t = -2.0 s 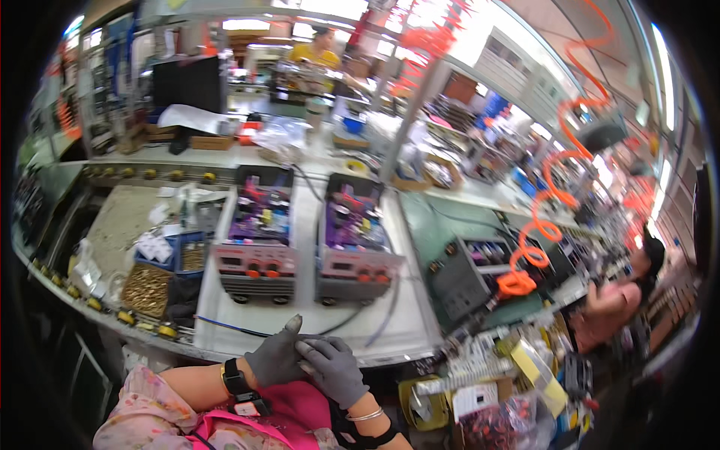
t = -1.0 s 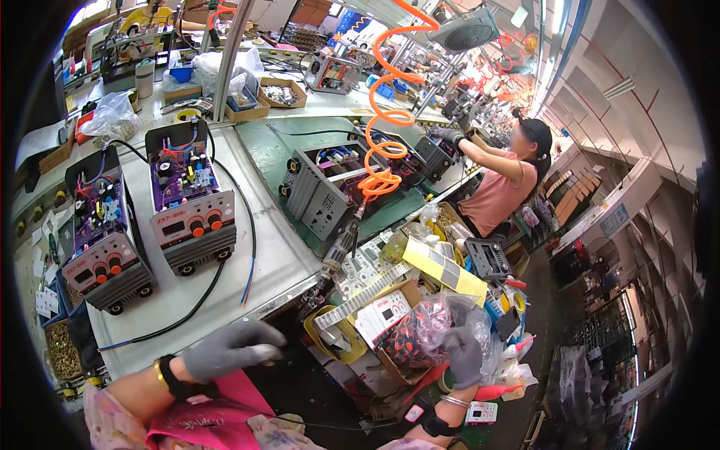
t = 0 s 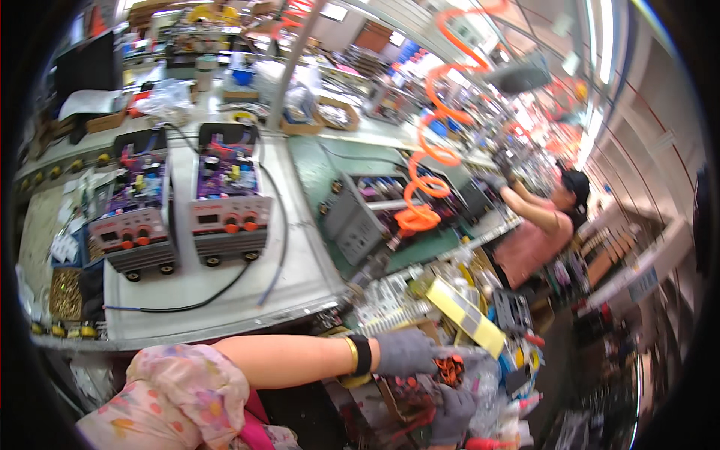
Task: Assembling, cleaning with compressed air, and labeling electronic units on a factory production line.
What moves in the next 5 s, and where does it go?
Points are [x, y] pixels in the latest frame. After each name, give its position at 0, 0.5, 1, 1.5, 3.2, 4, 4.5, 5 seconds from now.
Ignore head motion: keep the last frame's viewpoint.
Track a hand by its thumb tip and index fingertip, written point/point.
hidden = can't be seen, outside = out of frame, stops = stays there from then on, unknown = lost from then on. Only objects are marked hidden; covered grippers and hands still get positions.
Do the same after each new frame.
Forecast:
white conveyor pallet: [214, 270] [207, 268] [189, 265] [165, 262] hidden hidden hidden [28, 239]
welder unit with orange knobs: [229, 197] [229, 197] [236, 196] [194, 189] hidden hidden hidden hidden
left hand: [419, 372]/[422, 370] [151, 306]/[151, 294] [120, 271]/[111, 270] [107, 275]/[98, 270] [41, 321]/[36, 307] unknown
right hand: [434, 395]/[441, 388] [281, 269]/[291, 253] [304, 258]/[307, 249] [304, 245]/[318, 244] [329, 243]/[336, 229] [288, 255]/[291, 255] [278, 253]/[272, 235] [337, 296]/[337, 289]

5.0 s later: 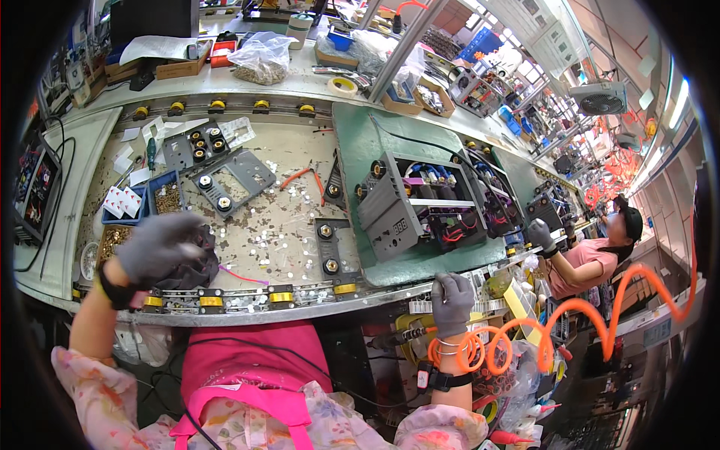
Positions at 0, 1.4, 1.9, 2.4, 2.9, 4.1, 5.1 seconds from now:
green conveyor pallet: [411, 197] [411, 197] [411, 197] [412, 180] [304, 187] [239, 201] [239, 201]
open gray electronic chassis: [416, 206] [416, 206] [416, 206] [407, 200] [286, 197] [158, 252] [246, 256]
open gray electronic chassis: [489, 193] [489, 193] [489, 193] [484, 180] [408, 175] [296, 180] [192, 138]
pneumatic screwdriver with orange coiled hose: hidden [469, 301] [465, 276] [465, 283] stops
left hand: [191, 259]/[196, 228] [497, 279]/[497, 261] [344, 236]/[337, 236] [358, 250]/[354, 248] [219, 269]/[216, 268] [116, 250]/[111, 202] [189, 256]/[162, 207]
right hand: [435, 281]/[437, 274] [464, 297]/[501, 291] [454, 269]/[483, 262] [437, 280]/[453, 271] [400, 205]/[420, 165] [359, 201]/[371, 172] [279, 174]/[265, 136]

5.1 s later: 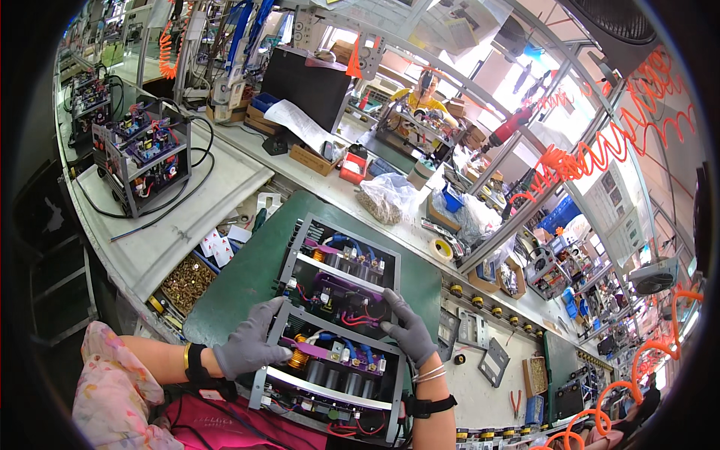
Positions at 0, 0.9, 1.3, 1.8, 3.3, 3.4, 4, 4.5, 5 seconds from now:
open gray electronic chassis: [341, 273] [365, 301] [365, 301] [365, 301] [334, 275] [333, 274] [334, 271] [341, 271] [341, 270]
red squeeze bottle: hidden hidden hidden hidden [341, 217] [340, 216] [360, 210] [414, 289] [412, 292]
left hand: [287, 352]/[279, 299] [264, 353]/[280, 328] [263, 355]/[279, 343] [261, 350]/[277, 342] [288, 294]/[279, 279] stops
right hand: [383, 327]/[386, 292] outside outside outside [351, 232]/[373, 211] [348, 231]/[369, 210] [384, 238]/[407, 216] [421, 316]/[442, 295] [415, 318]/[435, 296]

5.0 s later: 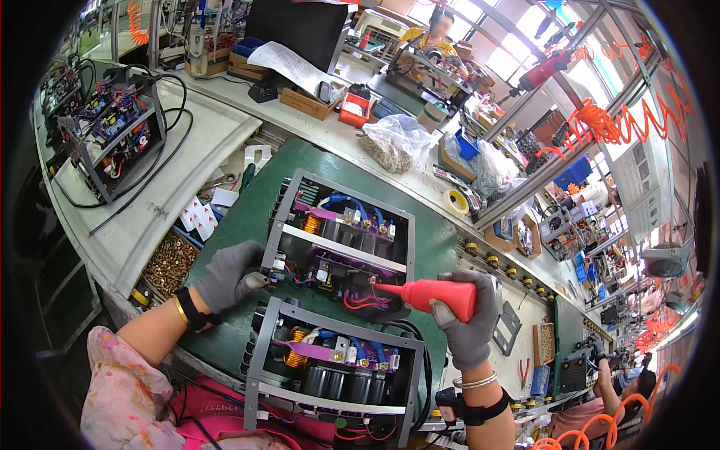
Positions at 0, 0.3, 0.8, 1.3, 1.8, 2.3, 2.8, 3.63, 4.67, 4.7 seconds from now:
open gray electronic chassis: [340, 242] [337, 239] [335, 236] [334, 237] [334, 236] [345, 216] [348, 207] [348, 207] [356, 188] [358, 188]
red squeeze bottle: [439, 297] [404, 291] [320, 286] [272, 257] [270, 265] [347, 232] [349, 209] [351, 191] [459, 256] [453, 261]
left hand: [270, 281]/[262, 255] [272, 283]/[262, 255] [274, 286]/[265, 257] [273, 286]/[266, 255] [275, 287]/[266, 262] [292, 196]/[279, 209] [303, 168]/[294, 199] [307, 160]/[288, 203] [307, 135]/[303, 183] [303, 130]/[303, 178]
right hand: [433, 303]/[459, 277] [426, 307]/[464, 266] [355, 303]/[370, 270] [359, 279]/[393, 234] [330, 282]/[358, 239] [380, 249]/[427, 210] unknown

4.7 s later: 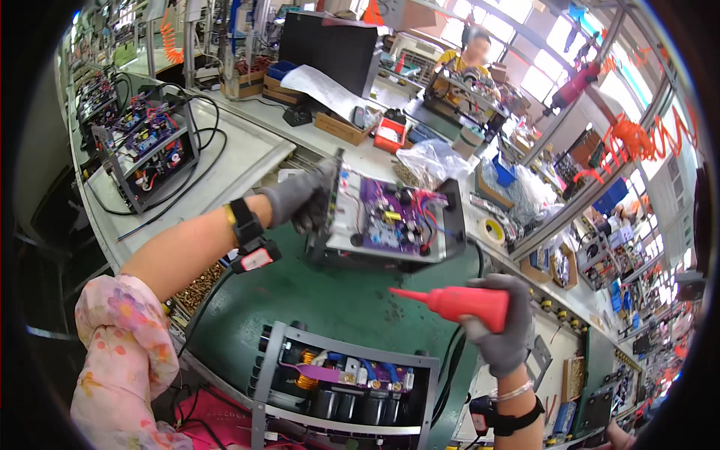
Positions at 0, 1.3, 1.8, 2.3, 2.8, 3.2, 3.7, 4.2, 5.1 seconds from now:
green conveyor pallet: [338, 290] [327, 299] [323, 298] [339, 304] [361, 334] stops
red squeeze bottle: [466, 305] [452, 324] [320, 423] outside outside outside outside outside outside
left hand: [330, 157]/[331, 205] [230, 350]/[234, 342] [229, 345]/[236, 338] [231, 345]/[235, 339] [229, 341]/[233, 334] [230, 344]/[234, 338] [232, 344]/[233, 334] [233, 346]/[234, 336] [275, 443]/[267, 395]
right hand: [460, 317]/[491, 282] [440, 338]/[484, 297] [311, 429]/[334, 427] outside outside outside outside outside outside

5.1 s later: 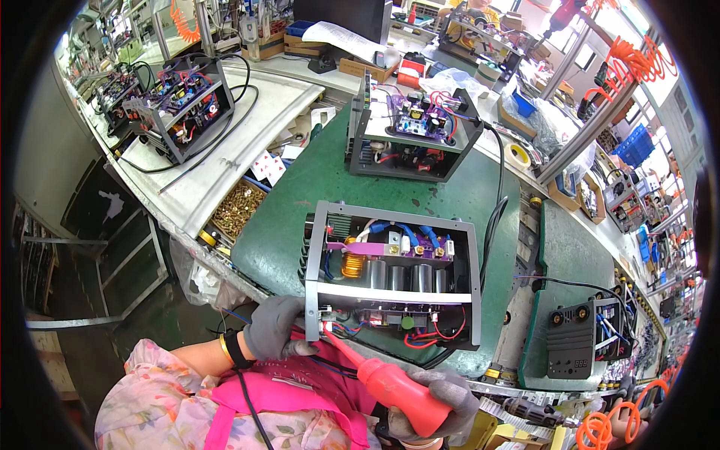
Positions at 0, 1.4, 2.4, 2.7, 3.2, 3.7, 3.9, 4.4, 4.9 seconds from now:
open gray electronic chassis: [391, 279] [402, 245] [410, 222] [384, 193] [387, 194] stops
red squeeze bottle: [402, 394] [413, 325] [445, 365] [392, 340] [363, 313] outside outside outside hidden
white sticker sheet with red marks: [263, 165] [263, 165] [263, 165] [263, 165] [263, 165] [263, 165] [288, 176] [260, 156] [278, 278]
left hand: [318, 358]/[312, 305] [315, 255]/[321, 227] [326, 201]/[335, 223] [297, 173]/[319, 195] [289, 187]/[310, 206] [264, 164]/[258, 157] [288, 168]/[287, 156] [264, 143]/[266, 142] [272, 285]/[282, 253]
right hand: [391, 409]/[436, 384] [383, 335]/[444, 315] [422, 390]/[479, 375] [370, 349]/[417, 346] [350, 321]/[383, 312] [498, 358]/[501, 346] [544, 326]/[540, 320] outside outside

